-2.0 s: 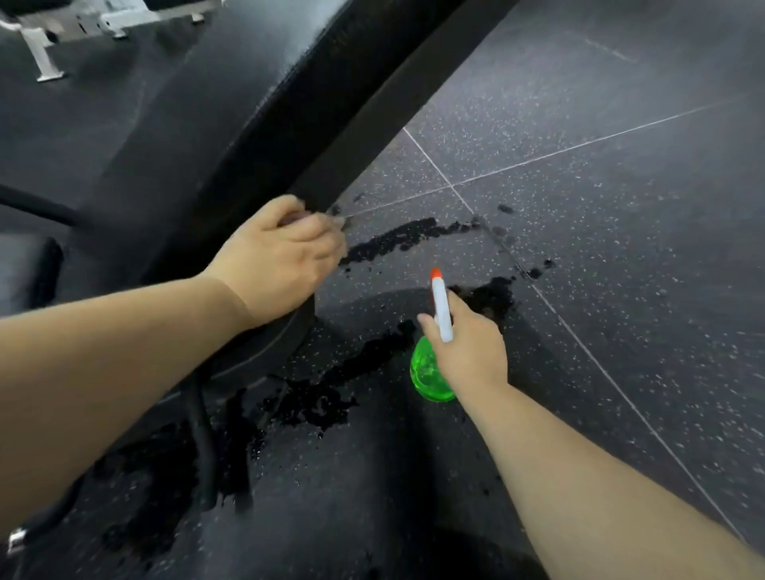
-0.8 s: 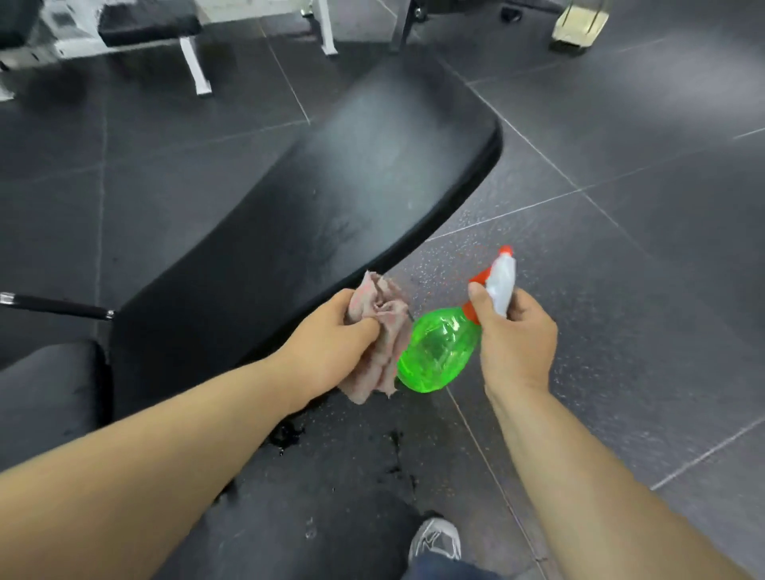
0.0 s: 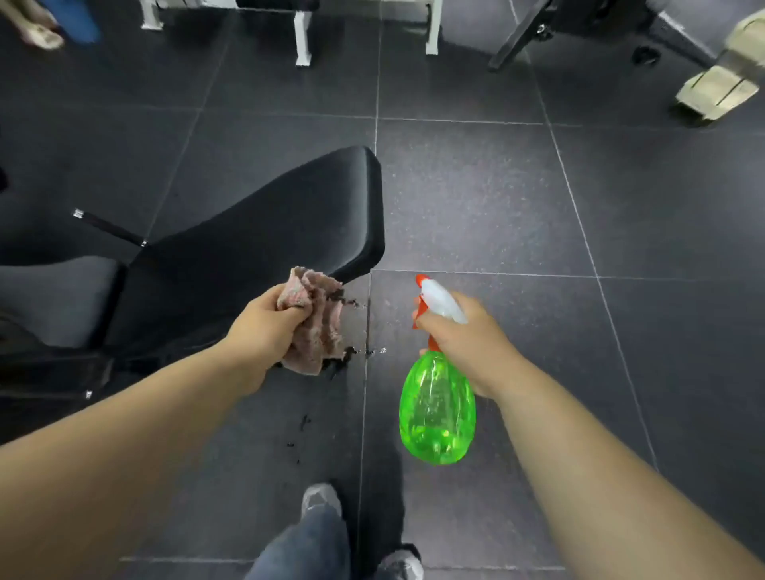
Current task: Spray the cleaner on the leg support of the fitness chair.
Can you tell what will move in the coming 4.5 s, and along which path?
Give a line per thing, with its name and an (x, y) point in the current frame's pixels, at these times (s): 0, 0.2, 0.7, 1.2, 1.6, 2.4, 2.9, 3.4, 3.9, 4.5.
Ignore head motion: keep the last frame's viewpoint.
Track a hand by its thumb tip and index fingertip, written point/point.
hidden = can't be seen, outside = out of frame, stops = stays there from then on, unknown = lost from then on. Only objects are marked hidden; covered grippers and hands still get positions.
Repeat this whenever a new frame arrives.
green spray bottle: (436, 389) (442, 340) (467, 273) (488, 185) (495, 204) (437, 270) (471, 235) (435, 302) (430, 322) (482, 278)
pink cloth: (313, 321) (305, 292) (336, 262) (402, 247) (420, 263) (394, 297) (392, 273) (414, 313) (417, 329) (414, 254)
left hand: (306, 303)/(319, 289) (299, 275)/(306, 263) (328, 252)/(327, 243) (391, 246)/(384, 234) (408, 255)/(397, 258) (386, 295)/(385, 291) (385, 270)/(388, 265) (409, 312)/(407, 310) (416, 328)/(410, 327) (407, 272)/(414, 259)
right hand: (412, 315)/(409, 307) (409, 287)/(404, 283) (415, 236)/(411, 239) (437, 168)/(433, 169) (446, 195)/(447, 192) (404, 271)/(401, 265) (389, 244)/(388, 235) (406, 307)/(395, 301) (430, 320)/(422, 318) (419, 253)/(411, 252)

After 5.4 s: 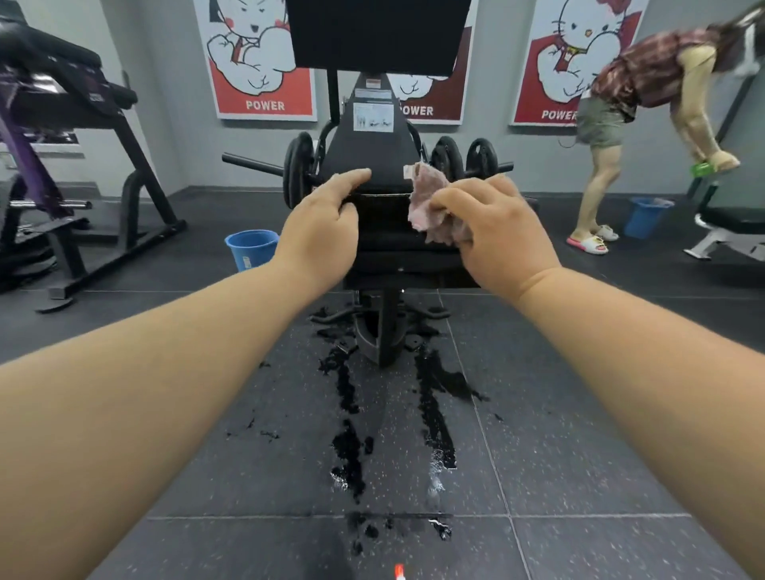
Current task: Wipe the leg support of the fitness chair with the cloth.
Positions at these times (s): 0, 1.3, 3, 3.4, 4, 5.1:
pink cloth: (433, 206) (535, 232) (526, 258) (528, 272) (526, 255) (517, 254)
left hand: (343, 203)/(368, 167) (487, 189)/(476, 193) (480, 209)/(474, 191) (480, 209)/(474, 188) (481, 208)/(474, 189) (429, 179)/(403, 208)
right hand: (470, 223)/(441, 203) (541, 208)/(528, 213) (552, 242)/(550, 242) (547, 254)/(547, 250) (533, 246)/(538, 233) (508, 256)/(515, 248)

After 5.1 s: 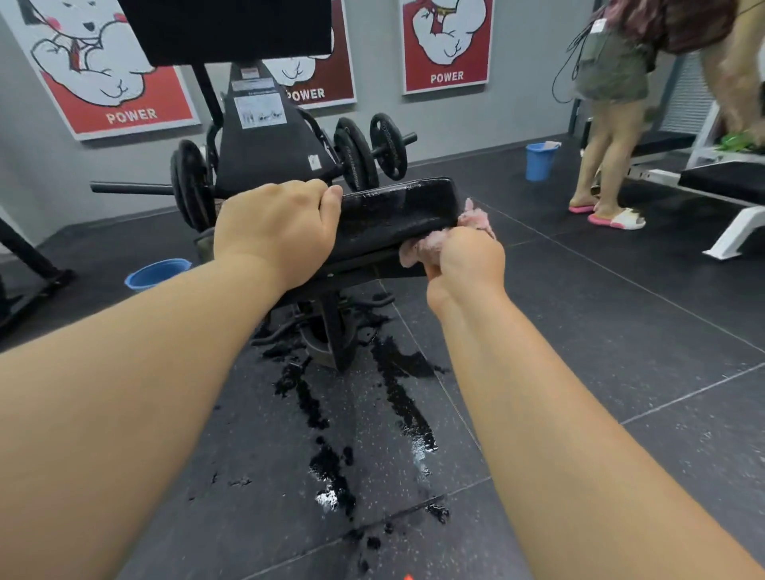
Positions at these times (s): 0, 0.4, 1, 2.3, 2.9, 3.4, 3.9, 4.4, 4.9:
pink cloth: (445, 239) (432, 238) (408, 236) (399, 226) (383, 236) (185, 282) (198, 266) (178, 258) (202, 313)
left hand: (330, 180)/(310, 219) (315, 201)/(322, 193) (366, 239)/(384, 157) (365, 244)/(396, 217) (350, 250)/(386, 224) (186, 302)/(199, 248) (194, 258)/(204, 263) (162, 269)/(169, 230) (192, 316)/(191, 300)

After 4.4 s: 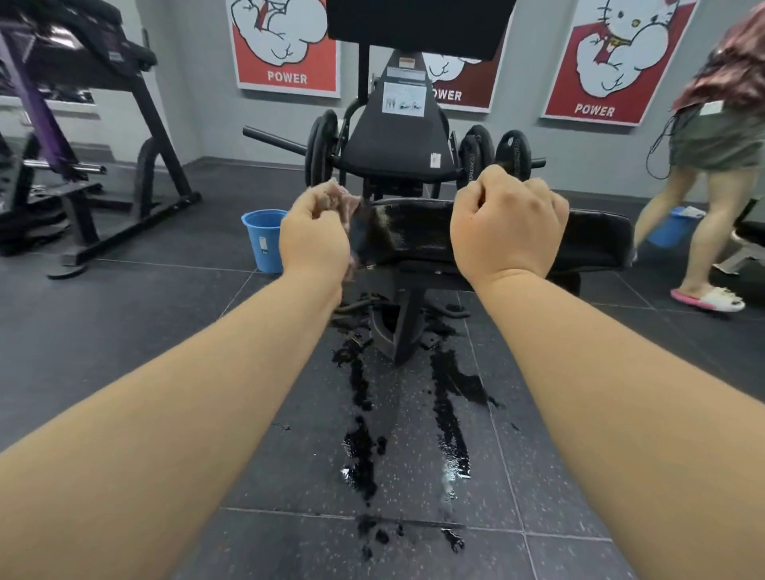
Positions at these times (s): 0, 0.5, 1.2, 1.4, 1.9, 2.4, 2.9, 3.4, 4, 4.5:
pink cloth: (345, 215) (336, 269) (376, 298) (365, 288) (401, 261) (409, 315) (415, 371) (442, 394) (386, 300) (504, 279)
left hand: (330, 221)/(348, 189) (326, 269)/(332, 254) (374, 272)/(369, 260) (353, 267)/(355, 261) (398, 265)/(394, 241) (413, 320)/(411, 286) (398, 343)/(394, 304) (413, 418)/(440, 373) (353, 255)/(415, 199) (344, 247)/(412, 199)
right hand: (482, 179)/(478, 206) (482, 185)/(477, 211) (480, 185)/(477, 211) (482, 186)/(478, 211) (485, 187)/(481, 211) (425, 300)/(394, 300) (461, 366)/(431, 386) (475, 409)/(476, 314) (380, 295)/(368, 291) (501, 277)/(498, 257)

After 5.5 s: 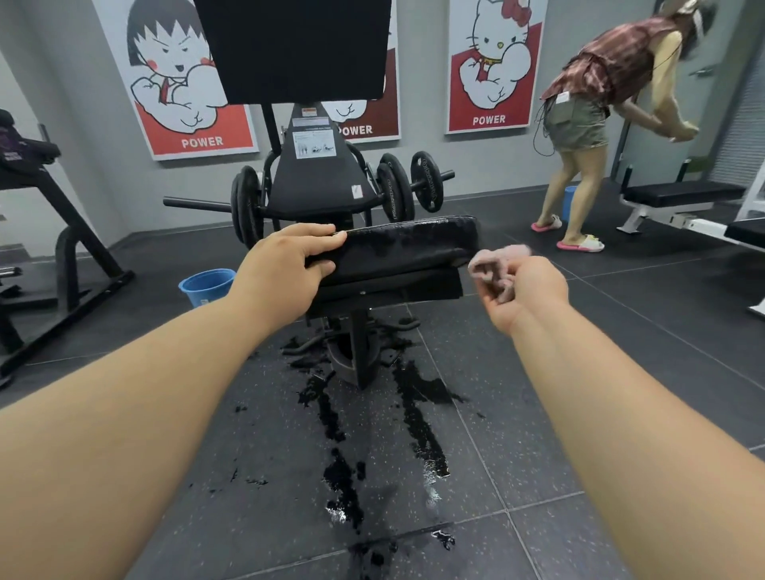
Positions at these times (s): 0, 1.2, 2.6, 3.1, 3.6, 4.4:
pink cloth: (497, 269) (292, 261) (483, 276) (436, 277) (385, 277) (401, 553)
left hand: (327, 258)/(342, 226) (265, 274)/(282, 228) (326, 247)/(334, 225) (326, 244)/(335, 222) (315, 254)/(333, 218) (399, 537)/(404, 539)
right hand: (499, 277)/(489, 263) (311, 315)/(290, 253) (486, 273)/(469, 266) unknown

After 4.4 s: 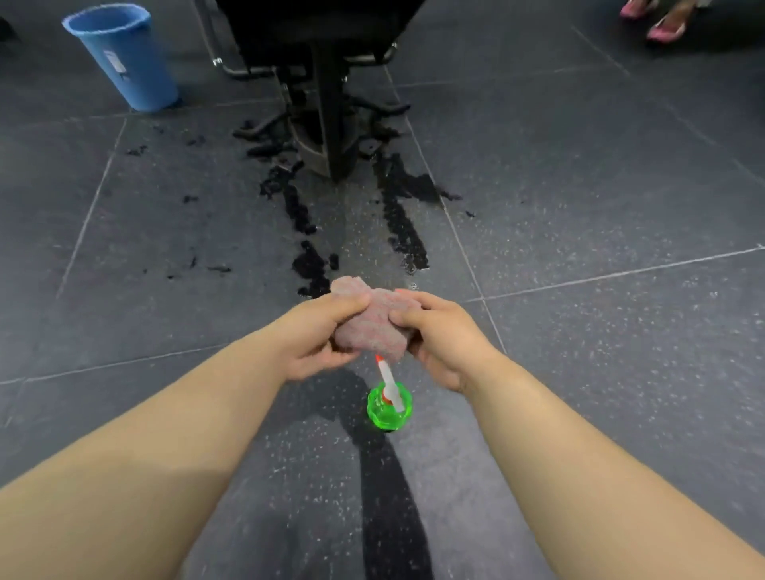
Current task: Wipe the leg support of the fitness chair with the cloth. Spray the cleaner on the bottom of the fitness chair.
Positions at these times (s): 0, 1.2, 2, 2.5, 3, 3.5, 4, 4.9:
green spray bottle: (388, 401) (469, 439) outside outside outside outside outside outside
pink cloth: (373, 318) (345, 350) outside outside outside outside outside outside
left hand: (371, 302)/(377, 306) (374, 358)/(385, 378) outside outside outside outside outside outside
right hand: (390, 323)/(385, 300) (461, 351)/(473, 378) outside outside outside outside outside outside

